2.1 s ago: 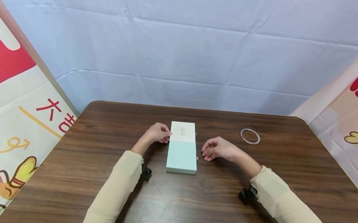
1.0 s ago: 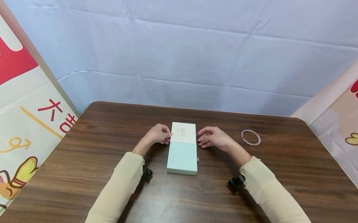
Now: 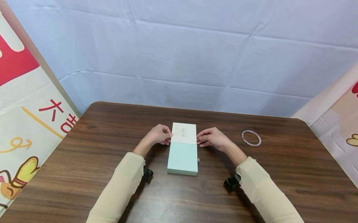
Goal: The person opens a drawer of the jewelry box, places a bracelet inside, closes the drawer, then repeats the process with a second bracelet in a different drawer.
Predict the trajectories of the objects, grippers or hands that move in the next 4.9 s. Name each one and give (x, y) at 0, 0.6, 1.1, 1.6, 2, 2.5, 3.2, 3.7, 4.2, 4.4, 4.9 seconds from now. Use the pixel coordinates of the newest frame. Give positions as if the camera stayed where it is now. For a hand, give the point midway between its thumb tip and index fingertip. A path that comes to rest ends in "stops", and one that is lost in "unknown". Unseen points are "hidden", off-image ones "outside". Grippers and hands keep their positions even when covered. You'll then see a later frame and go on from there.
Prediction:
tan jewelry box drawer with black lining: hidden hidden (197, 135) (198, 136) (200, 136) (202, 137) (204, 137) stops
right hand: (201, 138) (202, 138) (203, 137) (207, 137) (210, 137) (213, 138) (218, 138) (219, 139) stops

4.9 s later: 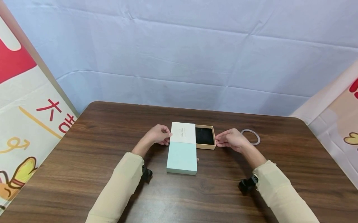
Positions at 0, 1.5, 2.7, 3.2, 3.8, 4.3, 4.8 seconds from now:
right hand: (221, 138) (222, 139) (225, 140) (225, 140) (225, 139) (229, 136) (238, 133)

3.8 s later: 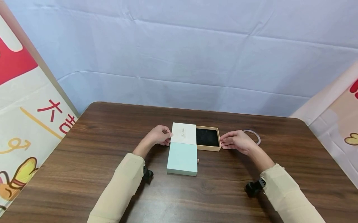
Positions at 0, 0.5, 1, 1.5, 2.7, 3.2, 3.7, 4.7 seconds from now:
right hand: (226, 140) (229, 136) (238, 133) (248, 132) (265, 135) (264, 136) (262, 138) (259, 138)

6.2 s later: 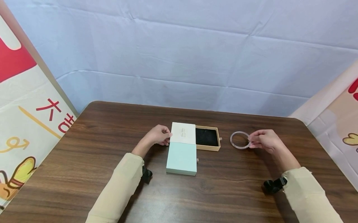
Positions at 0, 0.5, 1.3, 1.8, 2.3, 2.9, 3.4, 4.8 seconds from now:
pale lavender bangle bracelet: (240, 140) (239, 137) (234, 133) (228, 133) (222, 133) (218, 134) (219, 135) (215, 136)
right hand: (252, 138) (250, 135) (246, 131) (239, 131) (234, 131) (229, 131) stops

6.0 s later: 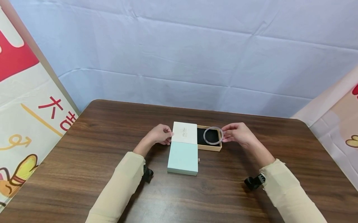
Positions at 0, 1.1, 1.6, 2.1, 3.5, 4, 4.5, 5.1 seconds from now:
right hand: (226, 131) (223, 132) (223, 132) (222, 132) (227, 130) (228, 134) (226, 137) (225, 139)

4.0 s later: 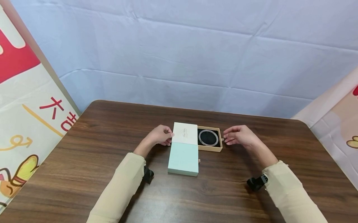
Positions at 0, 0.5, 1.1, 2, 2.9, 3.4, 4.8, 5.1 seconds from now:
right hand: (229, 134) (226, 138) (225, 140) (225, 140) (225, 140) (225, 140) (223, 139) (222, 139)

